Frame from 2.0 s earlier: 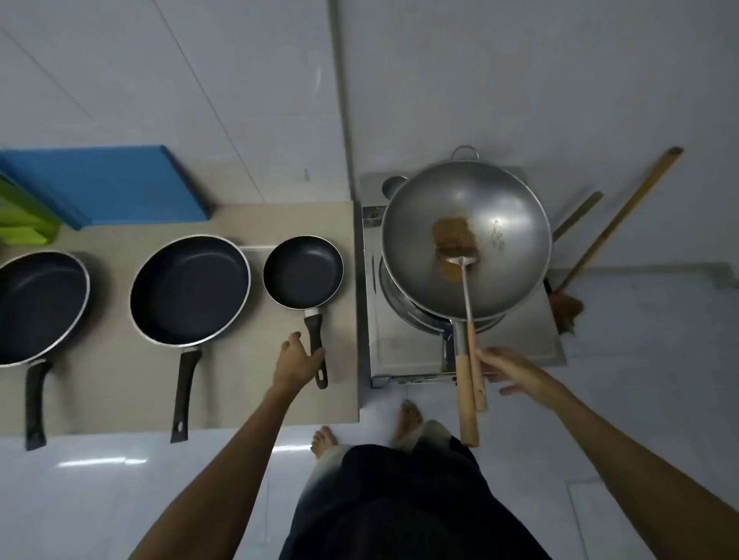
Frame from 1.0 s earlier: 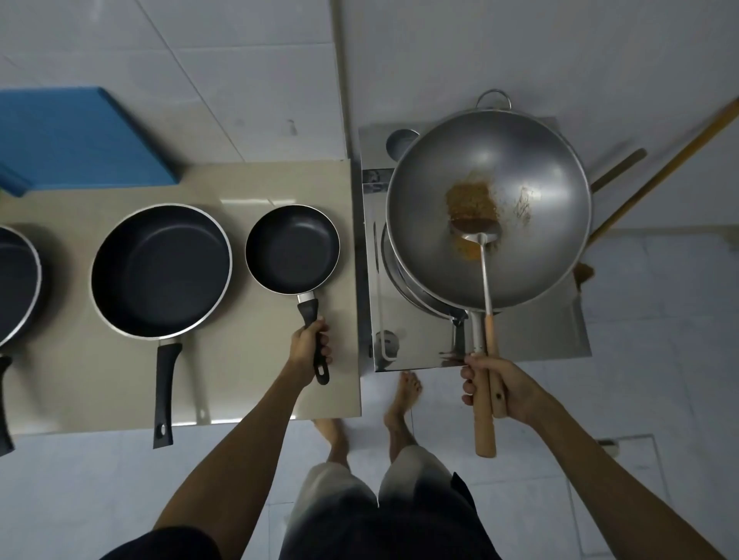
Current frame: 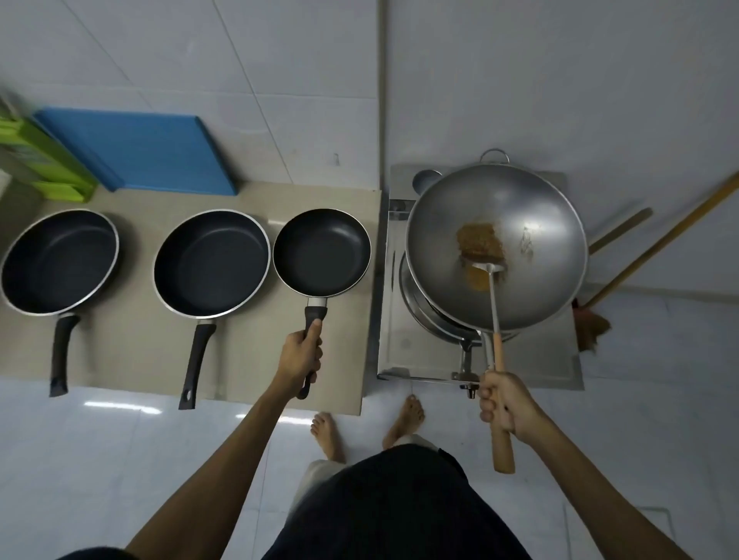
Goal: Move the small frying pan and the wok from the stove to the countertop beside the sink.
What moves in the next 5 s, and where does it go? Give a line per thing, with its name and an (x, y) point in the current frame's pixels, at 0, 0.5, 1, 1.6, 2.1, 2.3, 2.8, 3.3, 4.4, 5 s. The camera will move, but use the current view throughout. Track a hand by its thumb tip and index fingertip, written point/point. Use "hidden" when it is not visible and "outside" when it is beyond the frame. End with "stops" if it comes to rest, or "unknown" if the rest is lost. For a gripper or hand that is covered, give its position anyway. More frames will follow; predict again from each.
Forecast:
small black frying pan: (322, 254) (216, 281) outside outside outside outside outside outside outside outside
steel wok with wooden handle: (497, 247) (432, 232) (185, 260) (12, 250) outside outside outside outside outside outside
metal spatula with wooden handle: (495, 323) (443, 323) (223, 360) (60, 327) outside outside outside outside outside outside
left hand: (319, 323)/(318, 348) (230, 360)/(235, 385) outside outside outside outside outside outside outside outside
right hand: (484, 391)/(488, 383) (436, 394)/(440, 388) (230, 437)/(225, 437) (80, 401)/(73, 397) outside outside outside outside outside outside

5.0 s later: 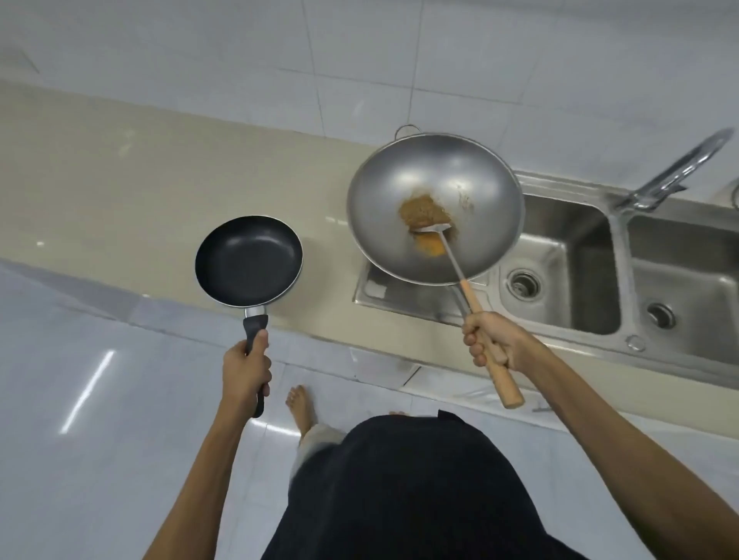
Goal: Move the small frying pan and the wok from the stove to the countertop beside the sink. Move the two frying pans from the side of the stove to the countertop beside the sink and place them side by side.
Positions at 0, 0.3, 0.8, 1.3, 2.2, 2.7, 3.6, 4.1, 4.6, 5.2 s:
small black frying pan: (249, 262) (245, 212) (240, 207) (244, 201) (259, 192) (261, 189) (264, 190) (265, 191) (265, 190) (256, 186)
steel wok with wooden handle: (435, 209) (437, 197) (448, 193) (449, 189) (454, 208) (455, 209) (460, 212) (460, 213) stops
metal spatula with wooden handle: (462, 277) (445, 268) (440, 259) (441, 252) (438, 268) (433, 272) (436, 280) (432, 281) (429, 281) (427, 271)
left hand: (263, 333)/(267, 350) (229, 276)/(228, 293) (212, 260)/(207, 278) (214, 249)/(210, 265) (229, 236)/(224, 252) (234, 230)/(227, 243) (238, 231)/(235, 248) (232, 242)/(228, 254) (227, 246)/(221, 255) (283, 178)/(273, 165)
right hand: (465, 336)/(469, 330) (428, 322)/(435, 318) (413, 304)/(420, 302) (417, 297)/(420, 293) (409, 310)/(412, 307) (398, 304)/(400, 311) (402, 317)/(402, 325) (397, 314)/(412, 322) (389, 307)/(420, 321) (464, 264)/(500, 274)

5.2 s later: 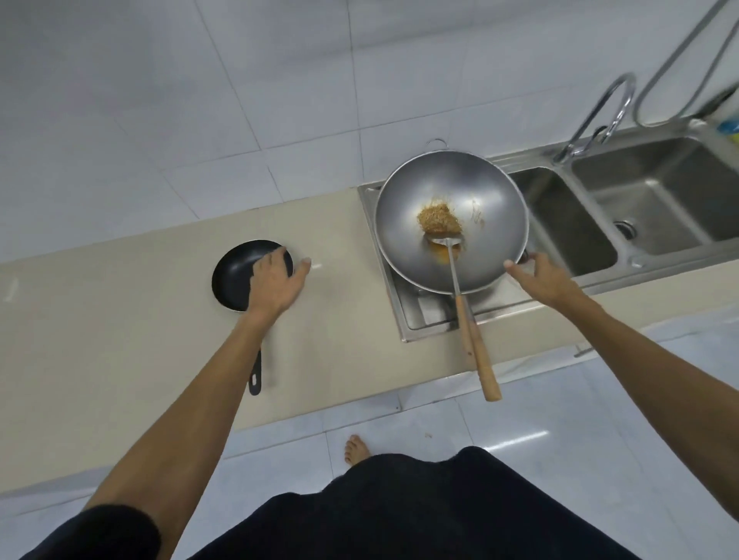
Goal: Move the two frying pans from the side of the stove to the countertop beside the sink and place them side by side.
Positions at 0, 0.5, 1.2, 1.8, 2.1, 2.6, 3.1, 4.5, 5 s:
left hand: (305, 259)/(281, 251) (533, 247)/(498, 235) outside outside outside outside outside outside outside
right hand: (506, 263)/(530, 257) (702, 271)/(710, 264) outside outside outside outside outside outside outside

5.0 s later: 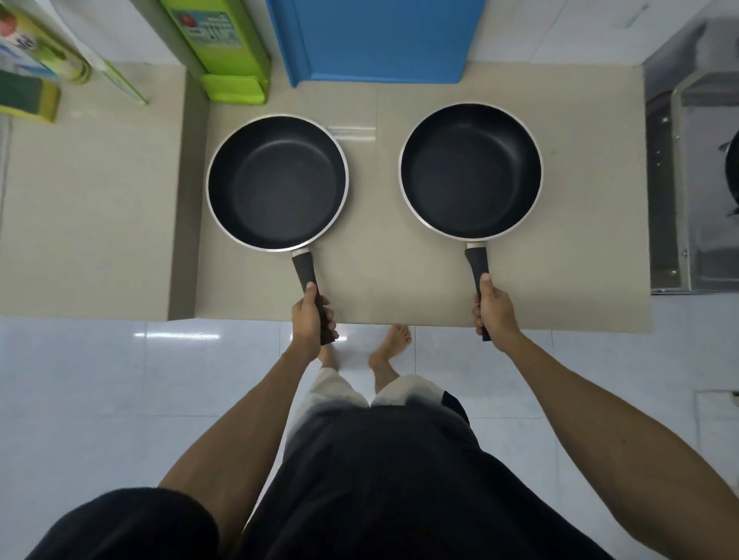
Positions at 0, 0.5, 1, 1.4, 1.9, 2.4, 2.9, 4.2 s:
large black frying pan: (277, 184) (269, 178) (168, 149) outside outside outside outside outside
large black frying pan: (471, 172) (466, 168) (373, 114) (155, 125) outside outside outside outside
left hand: (311, 286)/(326, 307) (287, 284)/(296, 311) (171, 323)/(179, 356) outside outside outside outside outside
right hand: (487, 273)/(478, 302) (477, 267)/(471, 300) (389, 273)/(401, 300) (213, 296)/(245, 317) outside/(34, 297) outside outside outside

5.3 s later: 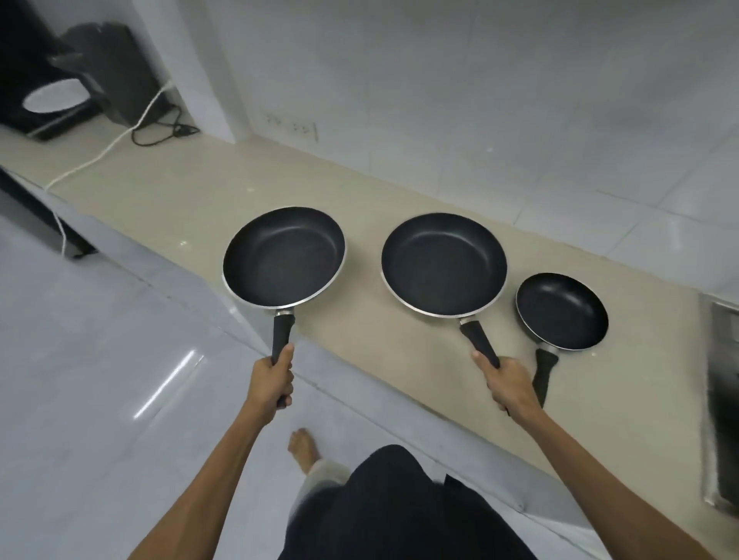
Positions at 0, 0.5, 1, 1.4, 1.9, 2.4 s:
large black frying pan: (284, 257) (265, 194) (274, 181) (281, 175) (277, 172) (270, 174)
large black frying pan: (443, 266) (412, 240) (401, 238) stops
left hand: (292, 348)/(282, 370) (244, 267)/(230, 281) (242, 248)/(229, 260) (248, 242)/(234, 253) (247, 236)/(233, 248) (240, 231)/(228, 244)
right hand: (475, 351)/(489, 381) (399, 317)/(399, 346) (382, 311)/(379, 336) (379, 301)/(376, 326) (376, 298)/(392, 309) (378, 309)/(388, 312)

